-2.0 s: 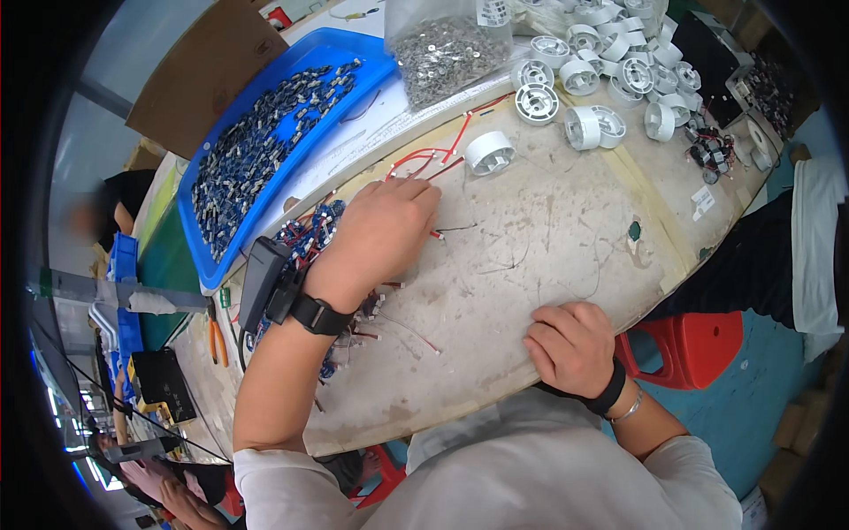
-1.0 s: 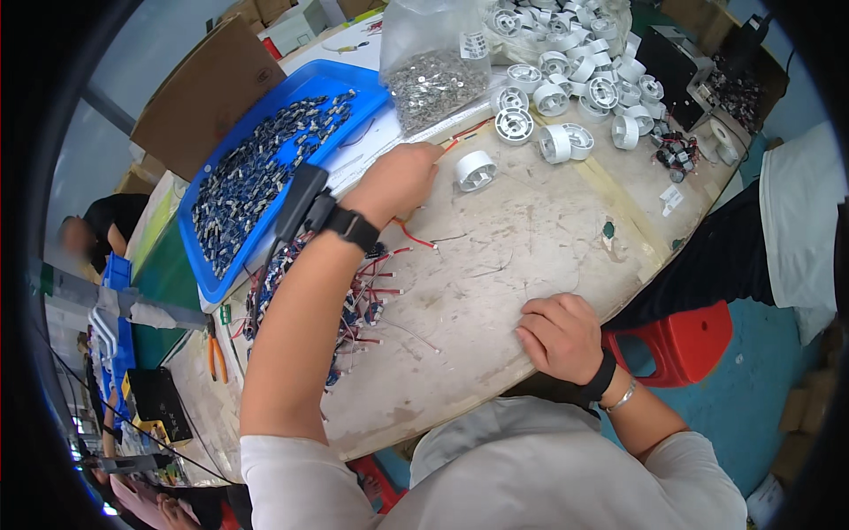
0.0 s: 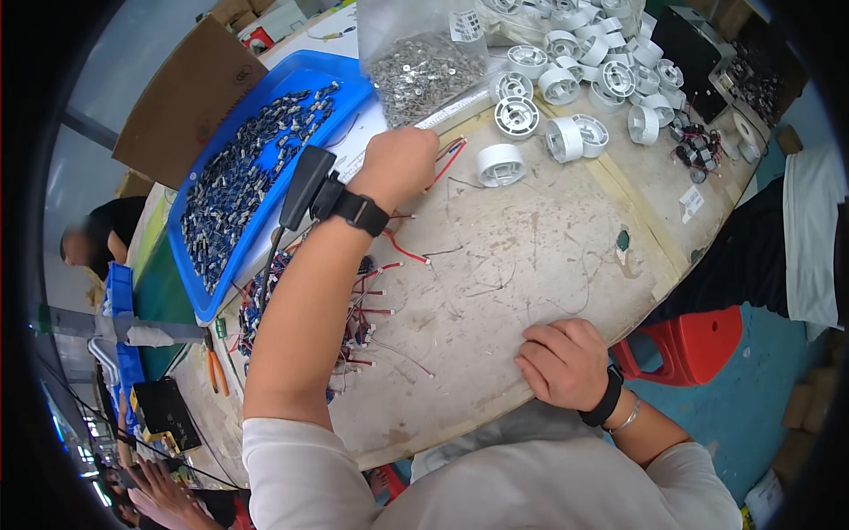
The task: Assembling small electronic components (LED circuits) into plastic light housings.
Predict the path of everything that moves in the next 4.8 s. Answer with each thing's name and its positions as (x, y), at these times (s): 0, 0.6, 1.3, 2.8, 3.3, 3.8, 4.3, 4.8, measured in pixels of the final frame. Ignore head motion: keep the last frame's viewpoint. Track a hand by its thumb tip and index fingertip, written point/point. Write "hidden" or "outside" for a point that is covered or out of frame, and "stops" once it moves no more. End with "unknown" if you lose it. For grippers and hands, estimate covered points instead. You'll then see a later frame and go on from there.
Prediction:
red and black wire with white plugs: (448, 147) (456, 300) (495, 328) (465, 377) (468, 382) (483, 403) (468, 382) (429, 411)
small round blue circuit board: hidden hidden (260, 141) (445, 360) (455, 373) (471, 397) (456, 370) (408, 396)
left hand: (425, 155)/(419, 156) (444, 308)/(445, 311) (257, 143)/(257, 138) (445, 375)/(439, 338) (453, 386)/(439, 356) (469, 409)/(458, 383) (456, 394)/(453, 361) (400, 406)/(393, 380)
right hand: (526, 358)/(530, 350) (523, 315)/(509, 293) (501, 311)/(486, 307) (474, 375)/(475, 372) (478, 381)/(482, 380) (483, 403)/(495, 399) (481, 384)/(484, 382) (456, 399)/(462, 390)

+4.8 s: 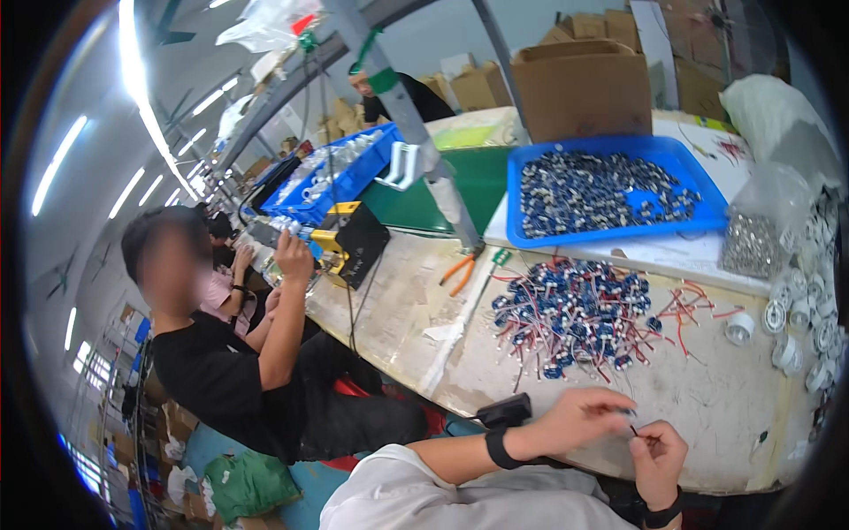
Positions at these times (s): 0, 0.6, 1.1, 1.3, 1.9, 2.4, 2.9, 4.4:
red and black wire with white plugs: (634, 431) (430, 301) (489, 309) (544, 303) hidden hidden hidden hidden
small round blue circuit board: (625, 413) (405, 298) (465, 290) (530, 276) hidden hidden hidden hidden
red and black wire with white plugs: hidden hidden hidden hidden (680, 299) (683, 291) (706, 389) (670, 431)
left hand: (615, 415)/(625, 397) (405, 295)/(407, 291) (455, 287)/(464, 278) (523, 275)/(532, 268) (665, 283)/(665, 275) (661, 290)/(658, 285) (677, 393)/(670, 397) (616, 174)/(613, 169)
right hand: (636, 442)/(642, 440) (689, 440)/(692, 432) (672, 444)/(677, 438) (667, 450)/(673, 445) (654, 452)/(662, 446) (650, 454)/(660, 450) (714, 412)/(712, 396) (667, 434)/(663, 428)

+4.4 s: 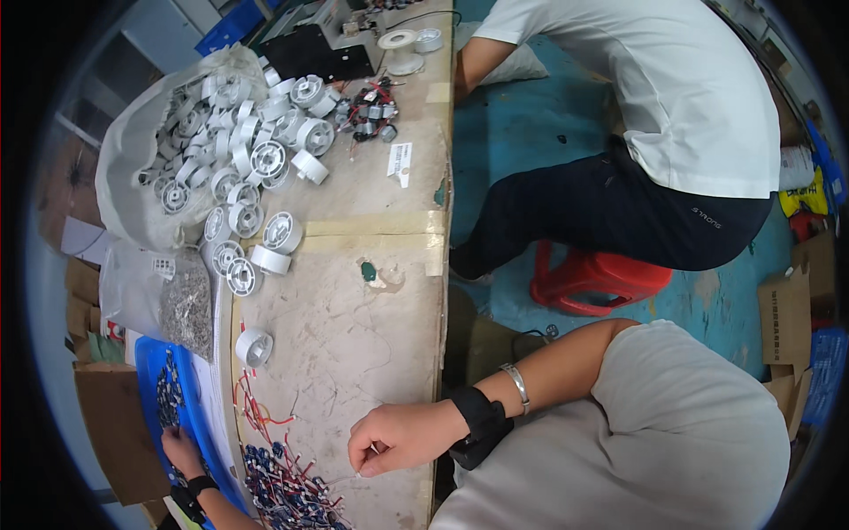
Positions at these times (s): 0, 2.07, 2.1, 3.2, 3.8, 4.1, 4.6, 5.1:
red and black wire with white plugs: (367, 461) (399, 469) (406, 474) (397, 485) outside outside hidden hidden
small round blue circuit board: hidden (377, 486) (386, 489) (386, 491) outside outside hidden hidden
left hand: (178, 429)/(176, 431) (376, 506)/(354, 493) (380, 502)/(359, 489) (394, 497)/(371, 488) outside outside (267, 525)/(261, 520) (258, 425)/(257, 425)
right hand: (368, 472)/(365, 468) (390, 498)/(390, 492) (393, 492)/(395, 489) (401, 486)/(402, 483) (401, 516)/(383, 514) (381, 457)/(369, 454) (396, 438)/(388, 437) (399, 445)/(392, 442)

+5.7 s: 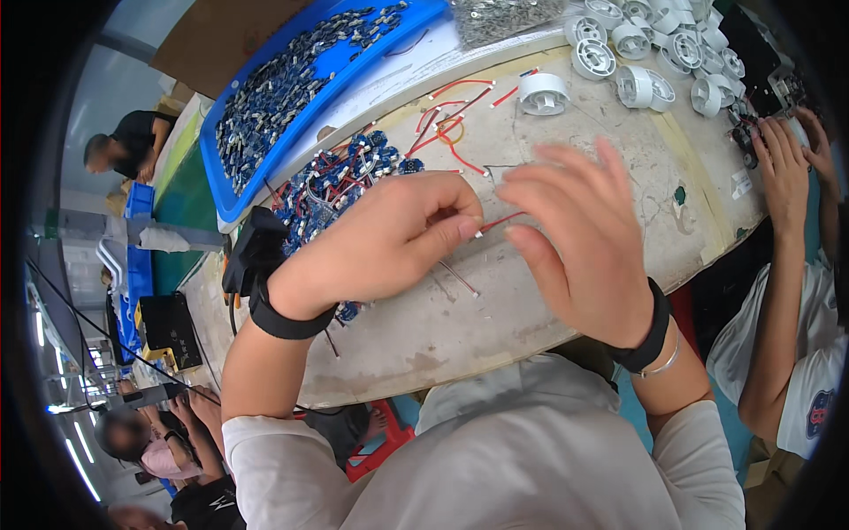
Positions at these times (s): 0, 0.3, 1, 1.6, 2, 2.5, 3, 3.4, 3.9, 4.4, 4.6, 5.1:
red and black wire with white plugs: (501, 221) (521, 229) (561, 246) (528, 287) (517, 315) (520, 313) (521, 329) (515, 347) (523, 356) (514, 328) (511, 334) hidden
small round blue circuit board: hidden hidden hidden (482, 311) (490, 304) (500, 309) (506, 325) (494, 340) (506, 349) (501, 324) (463, 319) hidden
left hand: (466, 223)/(460, 226) (475, 282)/(475, 275) (303, 80)/(291, 79) (485, 321)/(489, 276) (489, 313)/(489, 279) (499, 316)/(495, 297) (507, 333)/(500, 314) (496, 354)/(496, 330) (504, 360)/(507, 337) (497, 335)/(492, 316) (439, 318)/(431, 295) (388, 136)/(380, 127)
right hand: (534, 219)/(530, 205) (526, 270)/(517, 272) (547, 273)/(547, 273) (534, 287)/(533, 281) (526, 321)/(530, 317) (526, 320)/(536, 317) (522, 339)/(534, 336) (509, 354)/(523, 350) (514, 363)/(533, 358) (511, 336)/(522, 336) (515, 346)/(519, 334) (541, 306)/(540, 297)

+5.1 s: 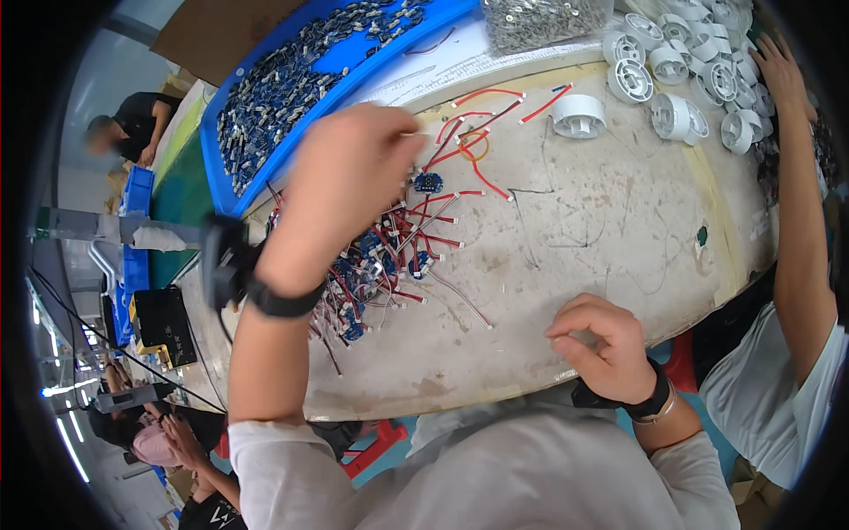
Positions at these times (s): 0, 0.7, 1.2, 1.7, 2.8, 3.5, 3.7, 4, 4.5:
red and black wire with white plugs: (444, 143) (437, 136) (486, 217) (529, 301) (548, 263) (536, 349) (544, 354) (545, 356) (551, 360)
small round blue circuit board: hidden hidden hidden hidden (372, 85) (511, 335) (525, 336) (527, 346) (536, 353)
left hand: (407, 144)/(398, 134) (430, 142)/(420, 149) (474, 210)/(465, 217) (522, 288)/(510, 300) (368, 94)/(370, 75) (491, 347)/(481, 314) (507, 353)/(499, 310) (514, 361)/(505, 322) (525, 361)/(519, 340)
right hand: (556, 342)/(557, 333) (562, 349)/(564, 344) (567, 300)/(561, 281) (529, 238)/(497, 227) (548, 275)/(543, 259) (537, 350)/(538, 345) (543, 353)/(548, 349) (544, 358)/(550, 353) (545, 365)/(557, 365)

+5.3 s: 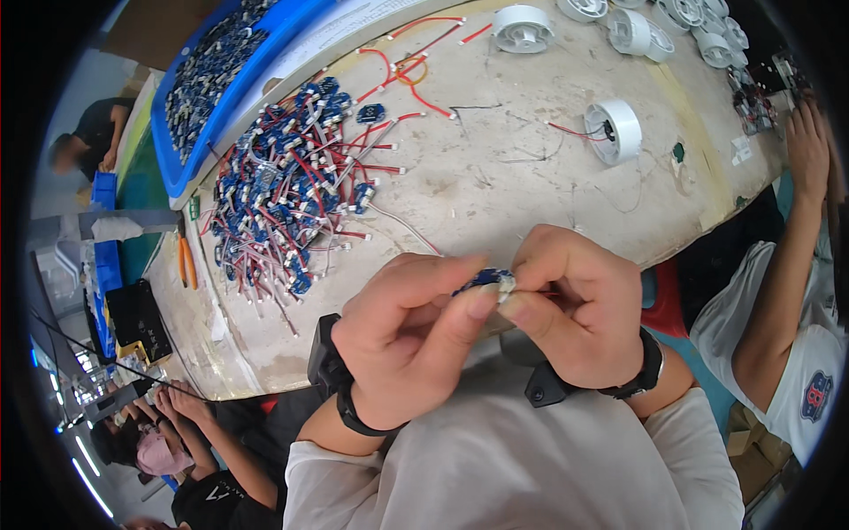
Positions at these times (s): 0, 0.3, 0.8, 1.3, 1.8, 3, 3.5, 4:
red and black wire with white plugs: (512, 293) (511, 286) (510, 292) (492, 288) (499, 291) (517, 248) (488, 240) hidden
small round blue circuit board: (487, 281) (491, 272) (491, 277) (465, 275) (448, 279) (451, 232) (463, 234) (472, 255)
white round light housing with wire: (612, 131) (612, 131) (612, 131) (612, 131) hidden (507, 242) (512, 241) hidden
left hand: (482, 300)/(468, 261) (483, 288)/(477, 252) (483, 295)/(481, 258) (453, 289)/(446, 254) (440, 286)/(440, 257) (442, 235)/(443, 208) (455, 240)/(454, 216) (472, 264)/(459, 241)
right hand: (500, 300)/(520, 296) (507, 291)/(518, 287) (511, 293)/(518, 287) (503, 279)/(511, 273) (581, 122)/(580, 122) (513, 218)/(509, 209) (497, 234)/(494, 229) (509, 257)/(510, 254)

